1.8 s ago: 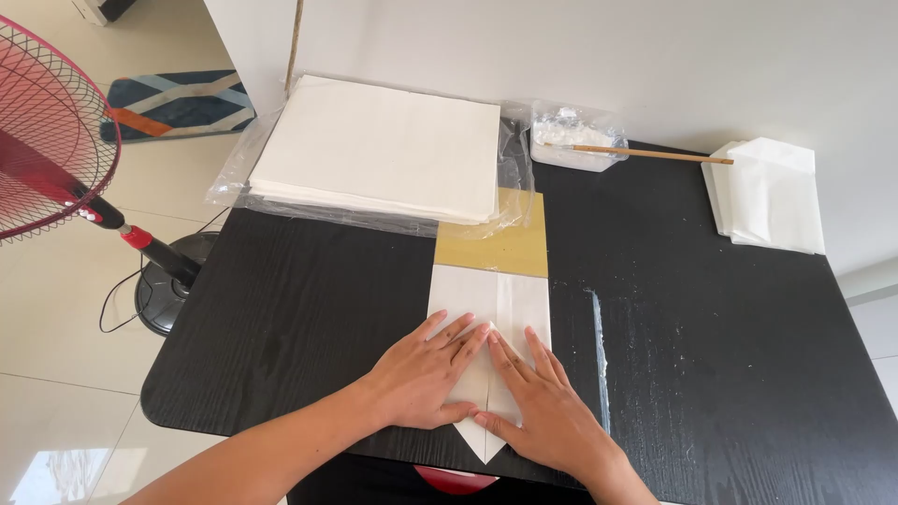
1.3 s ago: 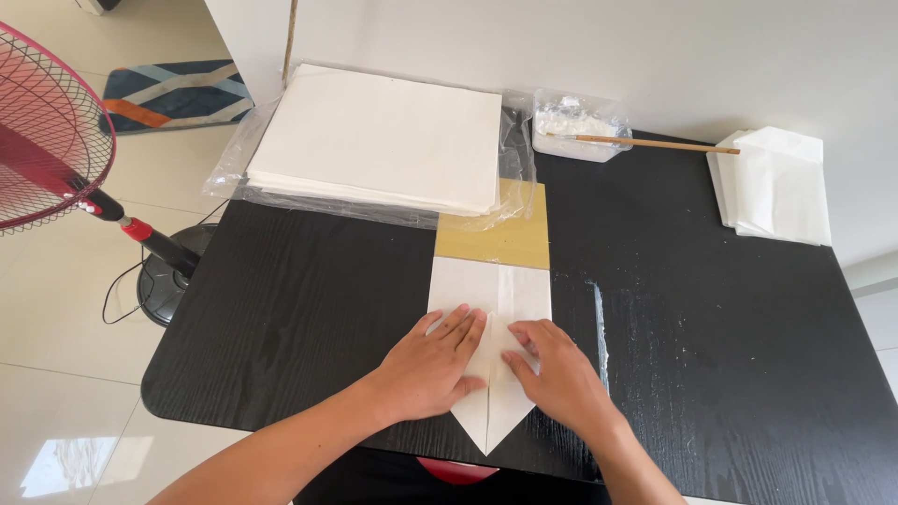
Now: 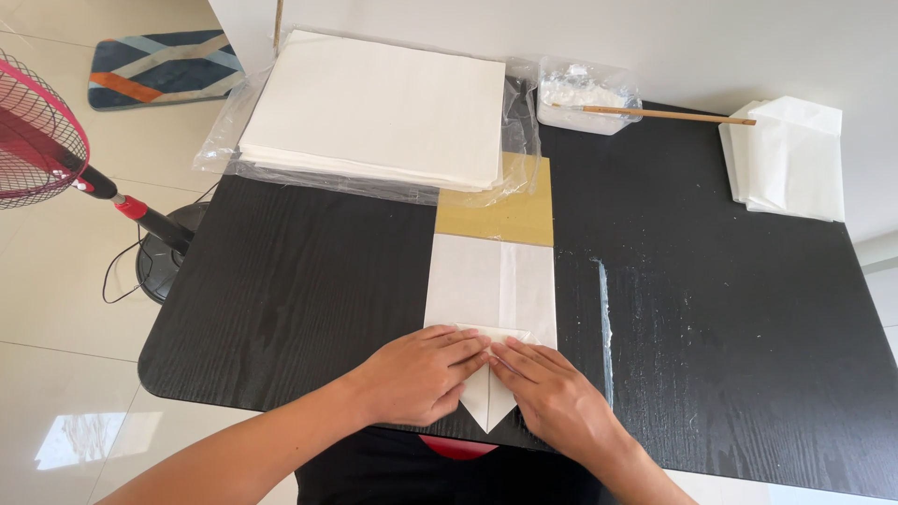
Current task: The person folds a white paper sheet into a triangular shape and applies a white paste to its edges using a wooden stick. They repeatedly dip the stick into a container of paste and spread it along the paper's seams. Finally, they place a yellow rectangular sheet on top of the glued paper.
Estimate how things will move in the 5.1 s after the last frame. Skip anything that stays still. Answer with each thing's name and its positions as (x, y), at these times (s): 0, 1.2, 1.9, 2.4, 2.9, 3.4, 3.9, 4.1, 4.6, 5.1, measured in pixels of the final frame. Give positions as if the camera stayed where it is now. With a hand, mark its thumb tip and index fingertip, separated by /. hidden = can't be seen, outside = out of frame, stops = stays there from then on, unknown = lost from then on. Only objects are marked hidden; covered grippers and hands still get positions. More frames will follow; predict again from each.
folded white paper bag: (490, 320) (480, 366) (481, 372) (481, 372) (481, 363) (483, 348) (492, 319) (494, 317) (495, 291) (494, 292)
wooden paste brush: (659, 114) (659, 114) (659, 114) (659, 114) (659, 114) (659, 114) (659, 114) (659, 114) (665, 101) (680, 87)
yellow rectangular sheet: (495, 203) (491, 242) (494, 243) (494, 242) (492, 240) (493, 228) (491, 205) stops
left hand: (467, 387)/(490, 355) (450, 447)/(446, 439) (451, 466)/(458, 467) (454, 463)/(465, 462) (461, 426)/(456, 391) (479, 393)/(450, 330) (489, 363)/(460, 291) (490, 367)/(458, 313) (475, 339)/(465, 335) (488, 331)/(464, 331)
right hand: (515, 379)/(488, 358) (482, 476)/(480, 467) (485, 473)/(487, 470) (497, 463)/(493, 460) (493, 438)/(504, 418) (484, 396)/(514, 367) (560, 262)/(576, 252) (669, 143)/(656, 160) (680, 90)/(666, 95) (687, 78)/(674, 82)

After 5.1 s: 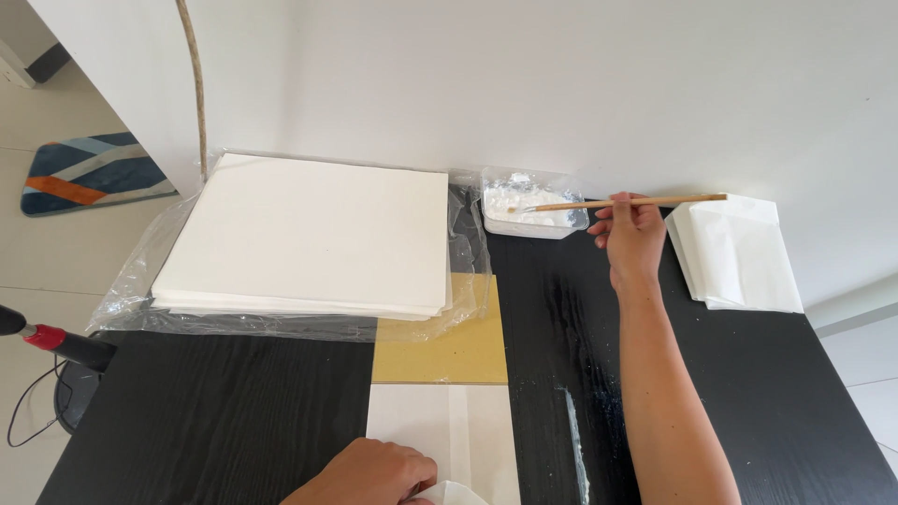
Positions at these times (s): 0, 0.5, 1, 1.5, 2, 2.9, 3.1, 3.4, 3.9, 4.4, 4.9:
folded white paper bag: (446, 449) (444, 468) (442, 502) stops
wooden paste brush: (617, 203) (630, 209) (590, 350) (579, 403) (581, 437) (593, 446) (618, 456) (590, 442) (595, 442) (602, 433) (598, 426)
left hand: outside outside/(410, 501) (423, 495)/(411, 496) outside/(414, 496) (412, 494)/(410, 497) (417, 490)/(410, 499) (417, 489)/(404, 502) (418, 490)/(404, 501) (417, 486)/(400, 501) (408, 488)/(400, 504) (406, 489)/(398, 504)
right hand: (623, 197)/(611, 201) (672, 189)/(645, 216) (597, 338)/(598, 335) (561, 420)/(563, 407) (525, 472)/(526, 446) (524, 478)/(526, 460) (536, 473)/(542, 459) (521, 477)/(524, 465) (525, 477)/(530, 465) (541, 462)/(539, 454) (542, 453)/(543, 446)

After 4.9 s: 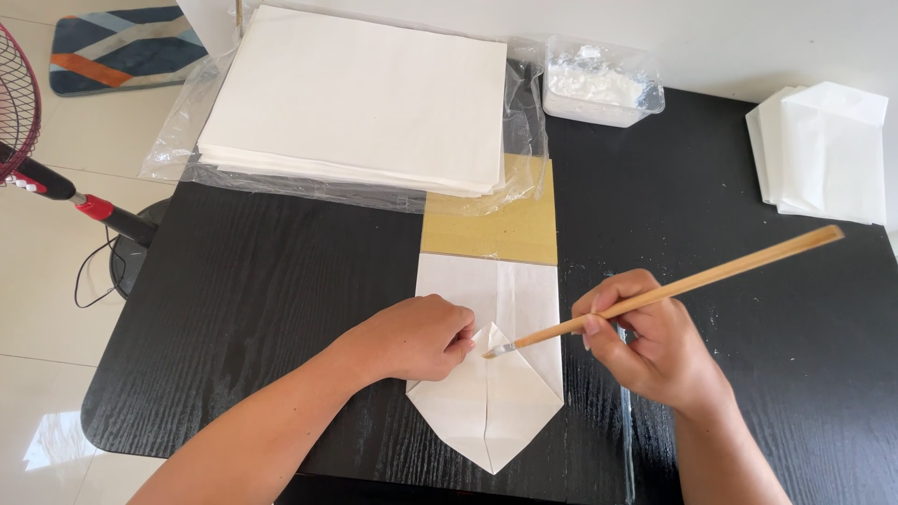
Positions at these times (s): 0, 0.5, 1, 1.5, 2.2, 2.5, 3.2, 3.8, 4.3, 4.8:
folded white paper bag: (487, 356) (486, 357) (486, 356) (490, 350) (483, 316) (481, 308) (487, 307) (491, 361) stops
wooden paste brush: (664, 292) (662, 285) (659, 282) (799, 123) (742, 66) (730, 67) (755, 62) (754, 177) (673, 276) (682, 282)
right hand: (600, 315)/(602, 307) (591, 310)/(600, 303) (597, 306)/(607, 300) (745, 109)/(747, 111) (701, 59)/(698, 65) (697, 61)/(695, 68) (730, 51)/(722, 58) (711, 179)/(696, 190) (639, 301)/(628, 300) (634, 308)/(625, 307)

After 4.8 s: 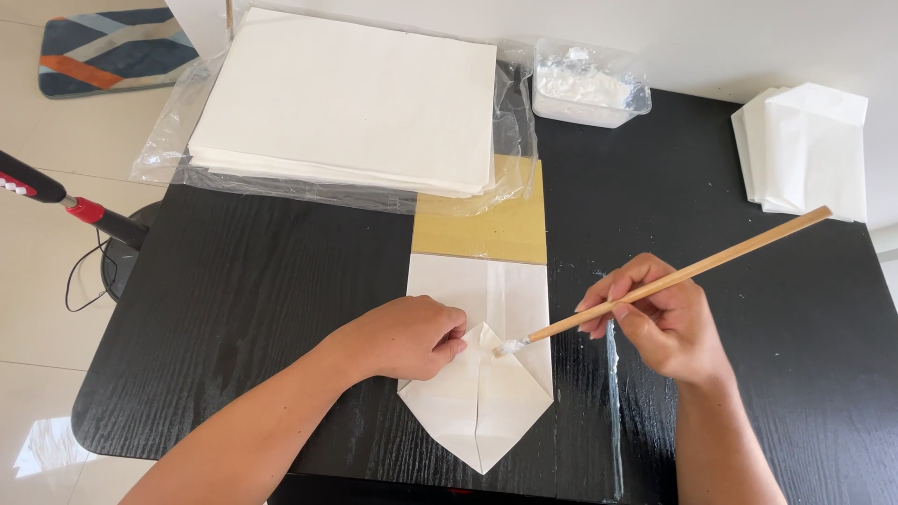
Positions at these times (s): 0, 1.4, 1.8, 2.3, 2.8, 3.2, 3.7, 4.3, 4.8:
wooden paste brush: (662, 283) (657, 293) (663, 294) (686, 292) (670, 295) (690, 296) (683, 298) (675, 301) (702, 293)
right hand: (616, 309)/(608, 308) (608, 319)/(598, 318) (612, 317)/(602, 317) (622, 313)/(616, 313) (612, 313)/(607, 311) (621, 312)/(615, 312) (614, 320)/(610, 321) (608, 320)/(603, 321) (644, 307)/(642, 305)

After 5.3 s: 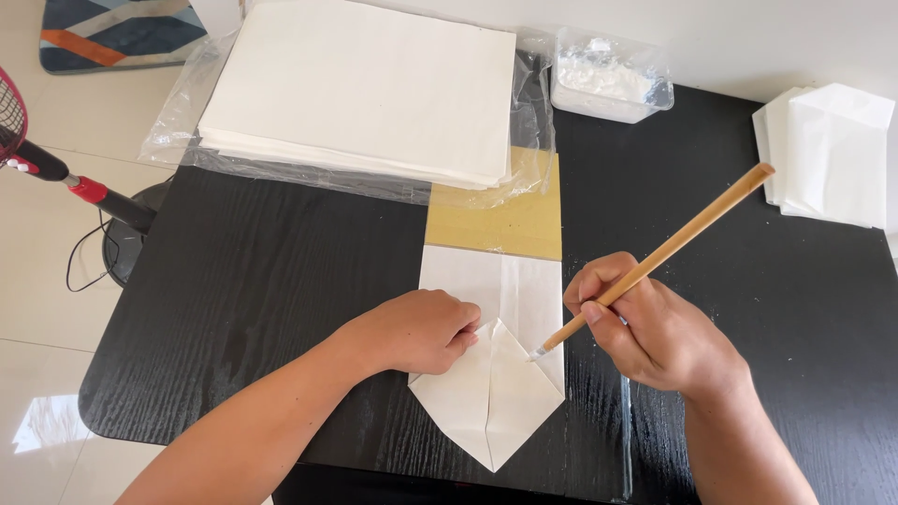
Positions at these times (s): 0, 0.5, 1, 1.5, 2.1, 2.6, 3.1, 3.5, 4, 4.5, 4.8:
wooden paste brush: (652, 262) (632, 260) (694, 270) (667, 280) (640, 280) (654, 288) (663, 285) (686, 290) (671, 300) (688, 297) (663, 288)
left hand: (470, 336)/(445, 346) (465, 337)/(451, 349) (458, 339)/(445, 351) (459, 339)/(446, 352) (460, 349)/(451, 351) (459, 350)/(449, 351) (458, 347)/(445, 354) (457, 347)/(444, 356) (454, 348)/(444, 356) (456, 361)/(448, 352) (455, 371)/(446, 351)
right hand: (597, 306)/(602, 317) (578, 295)/(576, 303) (615, 292)/(603, 288) (593, 295)/(586, 292) (583, 301)/(574, 296) (597, 309)/(588, 303) (598, 304)/(590, 298) (604, 303)/(597, 299) (590, 309)/(586, 305) (598, 308)/(592, 307) (580, 306)/(580, 308)

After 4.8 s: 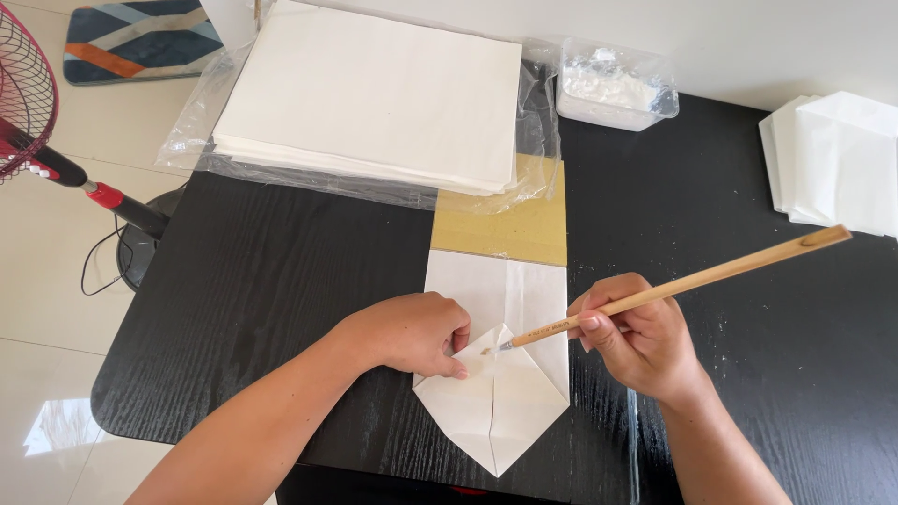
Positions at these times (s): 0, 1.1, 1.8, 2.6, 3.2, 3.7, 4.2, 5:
folded white paper bag: (494, 356) (494, 355) (493, 354) (493, 354) (492, 354) (493, 355) (494, 349) (495, 315)
wooden paste brush: (666, 290) (688, 313) (673, 315) (677, 327) (642, 342) (642, 332) (803, 96) (729, 106)
left hand: (459, 374)/(451, 354) (461, 373)/(452, 354) (461, 373)/(452, 353) (461, 373)/(452, 352) (459, 377)/(452, 354) (459, 377)/(452, 354) (458, 384)/(451, 358) (443, 367)/(446, 361)
right hand: (584, 309)/(584, 311) (597, 305)/(598, 314) (574, 308)/(576, 315) (573, 320)/(575, 330) (547, 337)/(555, 343) (555, 326)/(562, 334) (759, 78)/(743, 85) (704, 92)/(692, 86)

